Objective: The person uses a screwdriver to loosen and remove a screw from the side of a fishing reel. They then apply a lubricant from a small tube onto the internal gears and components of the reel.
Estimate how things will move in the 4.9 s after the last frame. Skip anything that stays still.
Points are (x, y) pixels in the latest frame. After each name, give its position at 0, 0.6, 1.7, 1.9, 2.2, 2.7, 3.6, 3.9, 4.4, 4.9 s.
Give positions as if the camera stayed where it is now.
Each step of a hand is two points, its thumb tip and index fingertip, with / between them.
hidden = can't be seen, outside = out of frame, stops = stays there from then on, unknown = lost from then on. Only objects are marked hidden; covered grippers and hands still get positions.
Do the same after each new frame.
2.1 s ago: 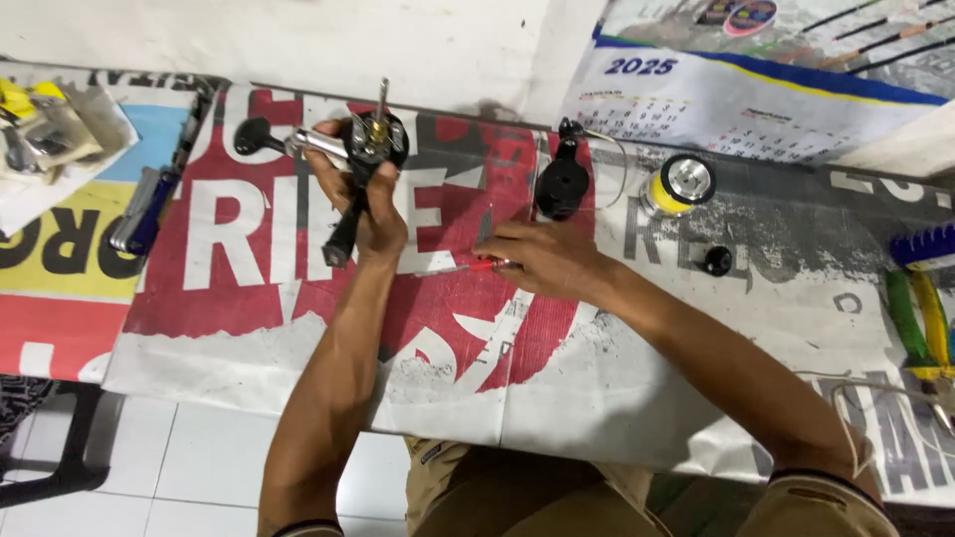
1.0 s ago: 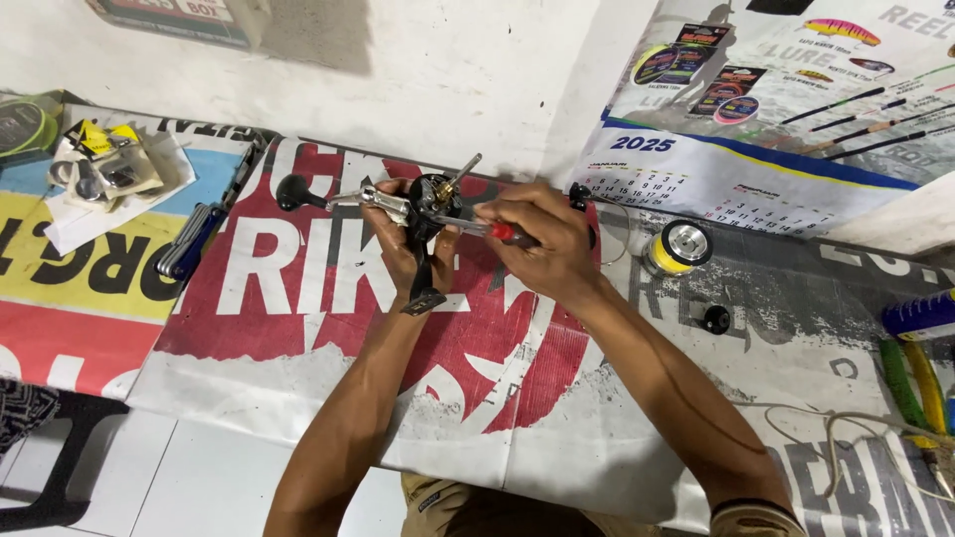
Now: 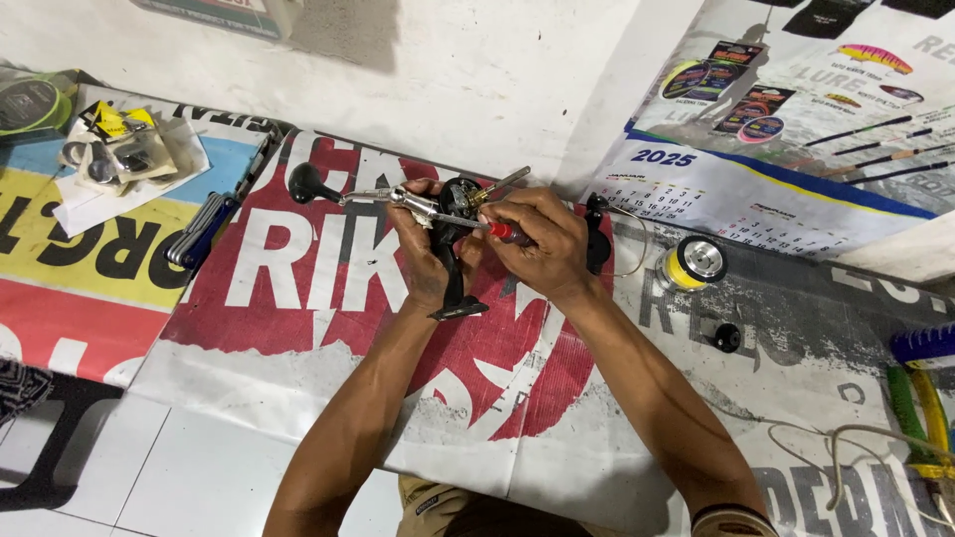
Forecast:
black fishing reel with silver crank: (452, 210) (452, 210) (456, 212) (456, 212) (455, 213) (452, 212) (456, 218) (467, 227) stops
screwdriver with red and clear handle: (498, 230) (498, 226) (501, 226) (500, 228) (500, 228) (500, 240) (562, 244) (581, 235) (576, 237) (576, 244)
left hand: (483, 239)/(425, 186) (454, 265)/(425, 186) (482, 230)/(427, 188) (476, 235)/(421, 187) (475, 231)/(420, 188) (480, 231)/(424, 185) (486, 242)/(432, 192) (489, 244)/(441, 196) (491, 245)/(450, 202) (491, 252)/(447, 205)
right hand: (491, 215)/(488, 210) (494, 217)/(492, 209) (493, 218)/(492, 211) (492, 220)/(490, 210) (492, 219)/(493, 211) (491, 227)/(488, 221) (589, 277)/(590, 238) (602, 250)/(597, 219) (598, 252)/(591, 219) (591, 254)/(620, 246)

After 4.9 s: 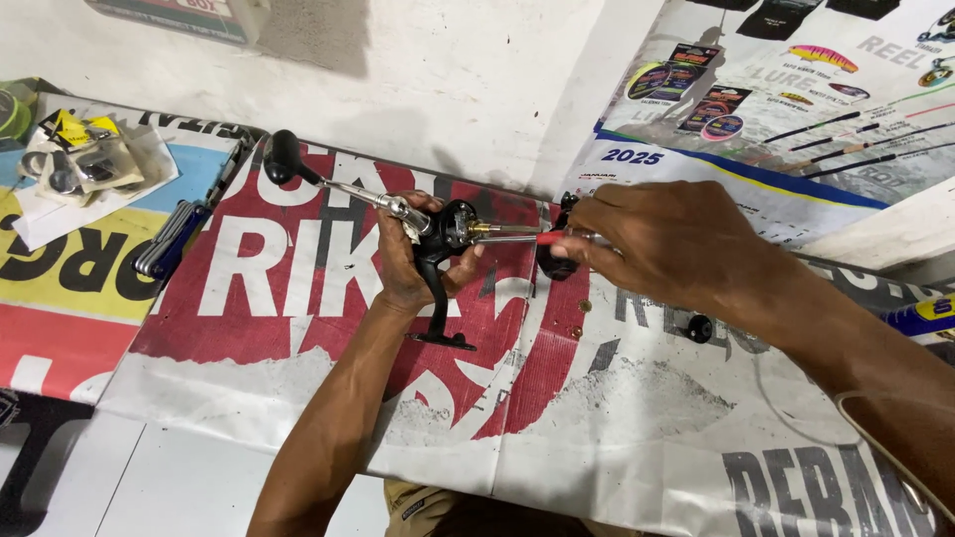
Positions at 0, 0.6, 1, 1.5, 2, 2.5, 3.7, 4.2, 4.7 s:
left hand: (468, 250)/(423, 205) (470, 246)/(395, 217) (464, 244)/(421, 205) stops
right hand: (563, 248)/(591, 239) (576, 254)/(582, 223) (564, 257)/(583, 238) (562, 262)/(574, 222) (561, 247)/(576, 234) (559, 264)/(562, 216) (566, 251)/(577, 226) (558, 243)/(577, 238) (562, 255)/(577, 229)

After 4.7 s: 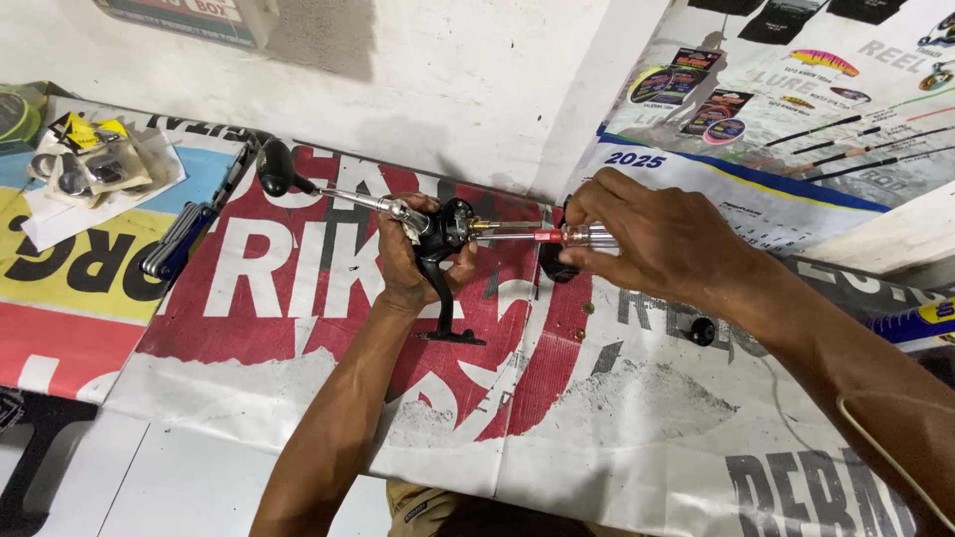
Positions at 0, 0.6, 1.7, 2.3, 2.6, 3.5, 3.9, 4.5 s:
black fishing reel with silver crank: (446, 227) (446, 227) (447, 230) (446, 229) (445, 227) (445, 228) (442, 231) (409, 210)
left hand: (476, 251)/(425, 208) (474, 254)/(426, 208) (477, 251)/(427, 208) (477, 255)/(426, 210) (473, 245)/(427, 212) (473, 248)/(426, 210) (472, 251)/(421, 213) (443, 223)/(371, 193)
right hand: (564, 253)/(579, 228) (558, 241)/(577, 240) (565, 241)/(592, 237) (566, 254)/(577, 226) (565, 258)/(572, 223) (558, 252)/(575, 232) (556, 263)/(570, 235) (536, 253)/(551, 219)

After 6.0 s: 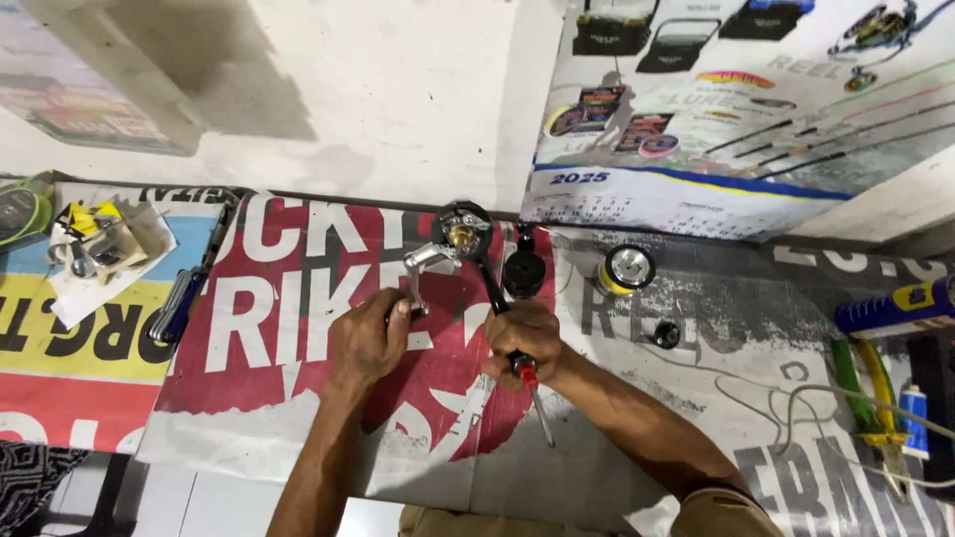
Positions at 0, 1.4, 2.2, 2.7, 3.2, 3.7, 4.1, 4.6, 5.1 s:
black fishing reel with silver crank: (463, 237) (468, 250) (481, 244) (473, 246) (445, 272) (439, 283) (434, 292) (417, 310) (419, 309)
screwdriver with red and clear handle: (527, 374) (532, 393) (533, 388) (537, 397) (536, 411) (540, 415) (540, 423) (550, 429) (551, 429)
left hand: (408, 304)/(409, 304) (292, 206)/(319, 227) (321, 241)/(310, 248) (413, 291)/(412, 296) (429, 319)/(437, 241) (428, 323)/(448, 258) (415, 326)/(434, 274) (404, 353)/(446, 294) (413, 361)/(446, 301)
right hand: (478, 359)/(502, 359) (488, 371)/(507, 373) (490, 366)/(508, 370) (487, 377)/(508, 377) (478, 396)/(505, 391) (485, 405)/(506, 398) (485, 419)/(507, 406) (491, 432)/(511, 420) (489, 433)/(512, 421)

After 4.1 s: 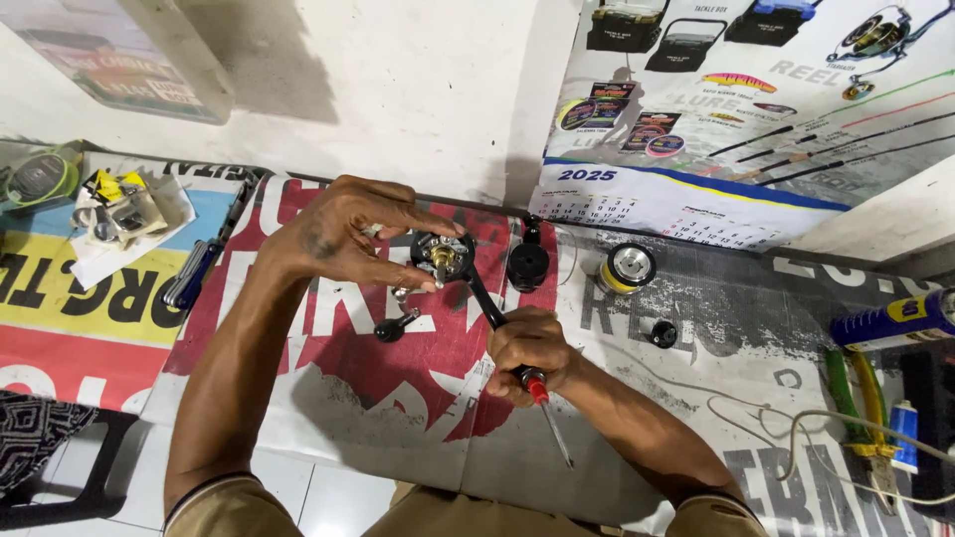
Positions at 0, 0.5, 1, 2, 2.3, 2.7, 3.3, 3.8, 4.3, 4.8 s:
black fishing reel with silver crank: (445, 258) (429, 273) (431, 270) (431, 275) (432, 273) (433, 273) (427, 276) stops
left hand: (426, 287)/(447, 237) (414, 310)/(457, 257) (424, 313)/(457, 259) (401, 301)/(432, 253) (402, 300)/(434, 247) (406, 310)/(435, 249) (397, 310)/(419, 254) (403, 308)/(425, 260) (414, 318)/(443, 261) (418, 314)/(444, 266)

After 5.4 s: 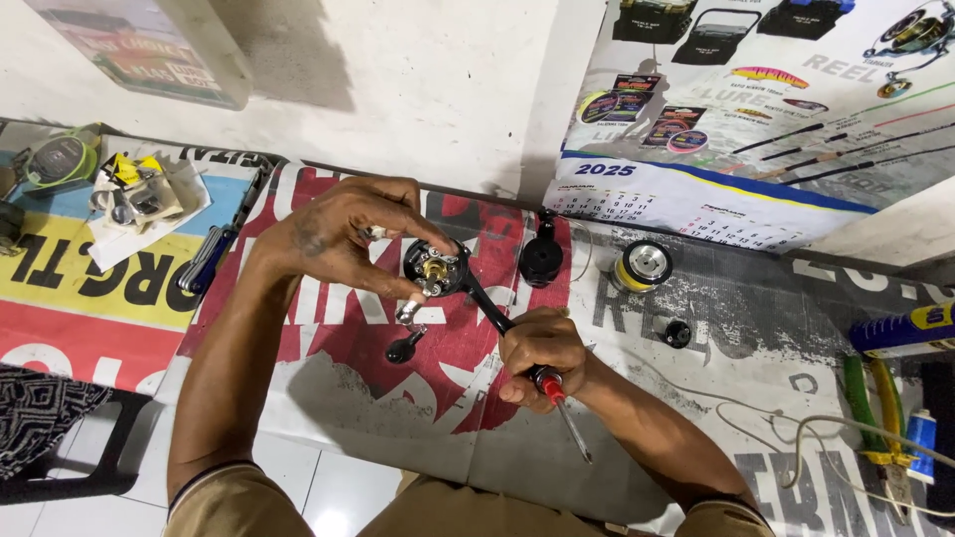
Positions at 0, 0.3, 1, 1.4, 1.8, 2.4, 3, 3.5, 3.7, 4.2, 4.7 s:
black fishing reel with silver crank: (436, 270) (433, 271) (431, 273) (430, 274) (452, 250) (496, 222) (494, 221) (490, 223) stops
screwdriver with red and clear handle: (552, 389) (550, 389) (548, 390) (545, 390) (538, 376) (518, 366) (525, 365) (528, 369) (530, 367) (537, 365) (540, 365)
left hand: (422, 307)/(451, 253) (427, 313)/(464, 253) (434, 324)/(449, 258) (431, 314)/(451, 260) (443, 278)/(442, 218) (490, 226)/(483, 208) (487, 228)/(477, 211) (482, 225)/(466, 216) (487, 225)/(468, 216) (483, 228)/(469, 212) (478, 228)/(467, 218)
right hand: (498, 384)/(522, 380) (497, 384)/(519, 377) (494, 386)/(518, 379) (491, 384)/(517, 380) (491, 358)/(517, 367) (485, 339)/(507, 353) (490, 340)/(509, 354) (489, 344)/(513, 357) (489, 344)/(512, 357) (495, 340)/(519, 353) (496, 345)/(517, 355)

